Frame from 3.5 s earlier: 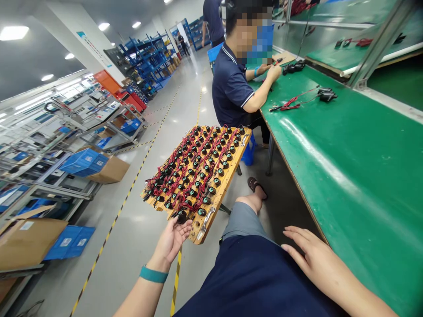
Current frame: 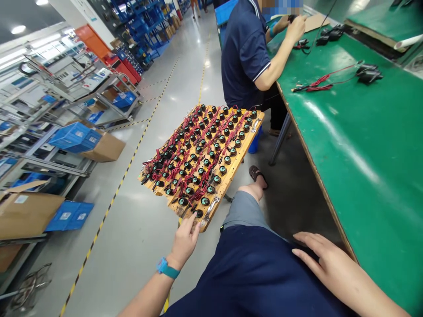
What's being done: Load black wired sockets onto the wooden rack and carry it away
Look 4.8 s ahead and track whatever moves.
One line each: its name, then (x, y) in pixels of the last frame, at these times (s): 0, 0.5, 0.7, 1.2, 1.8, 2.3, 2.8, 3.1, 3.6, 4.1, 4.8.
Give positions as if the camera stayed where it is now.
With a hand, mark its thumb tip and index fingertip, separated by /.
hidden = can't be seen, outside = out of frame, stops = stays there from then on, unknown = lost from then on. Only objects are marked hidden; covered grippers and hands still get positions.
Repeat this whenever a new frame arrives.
left hand: (199, 224)/(198, 215) (199, 219)/(200, 213) (198, 218)/(201, 214) (197, 220)/(199, 217) (200, 221)/(195, 212) (195, 214)/(189, 211) (200, 217)/(196, 211) (202, 218)/(196, 210) (200, 220)/(193, 210) (201, 218)/(197, 211) (200, 218)/(197, 211)
right hand: (294, 251)/(292, 238) (294, 250)/(292, 238) (294, 250)/(292, 237) (295, 250)/(293, 237) (296, 251)/(295, 238) (294, 249)/(294, 237) (295, 251)/(294, 238) (297, 251)/(298, 240) (263, 232)/(261, 224) (207, 217)/(204, 219) (204, 214)/(203, 219)

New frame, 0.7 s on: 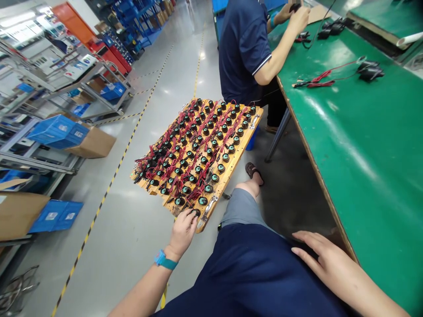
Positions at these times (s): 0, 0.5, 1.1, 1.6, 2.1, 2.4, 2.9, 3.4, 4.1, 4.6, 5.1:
left hand: (196, 218)/(198, 214) (194, 220)/(197, 217) (198, 221)/(192, 212) (192, 215)/(186, 211) (198, 217)/(194, 211) (200, 218)/(193, 210) (198, 220)/(190, 210) (199, 218)/(195, 211) (198, 218)/(195, 211) stops
right hand: (294, 249)/(291, 236) (294, 249)/(292, 235) (295, 250)/(294, 237) (294, 248)/(292, 235) (294, 249)/(292, 236) (296, 250)/(296, 238) (263, 232)/(261, 224) (205, 217)/(203, 219) stops

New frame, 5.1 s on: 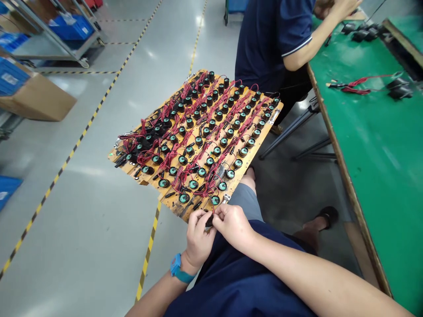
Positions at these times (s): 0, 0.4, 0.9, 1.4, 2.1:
left hand: (212, 220)/(213, 213) (213, 219)/(210, 213) (210, 221)/(212, 212) (213, 221)/(212, 214) (208, 217)/(204, 206)
right hand: (217, 217)/(216, 221) (226, 217)/(227, 220) (216, 222)/(215, 223) (224, 215)/(224, 215) (306, 220)/(307, 224)

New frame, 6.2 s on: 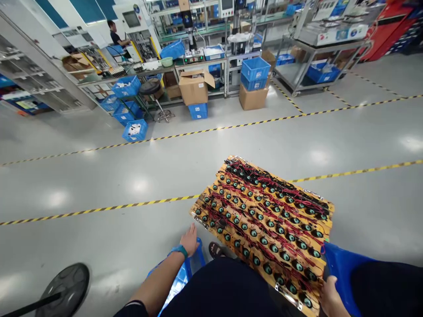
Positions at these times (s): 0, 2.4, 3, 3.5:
black socket with red and black wires: (198, 211) (92, 185) (69, 184) (42, 185)
wooden rack of wired sockets: (268, 225) (134, 162) (110, 159) (84, 158)
left hand: (196, 245)/(197, 227) (106, 195)/(102, 191) (78, 193)/(77, 188) (52, 191)/(53, 188)
right hand: (330, 274)/(306, 263) (170, 157)/(174, 159) (139, 167)/(144, 171) (112, 163)/(117, 165)

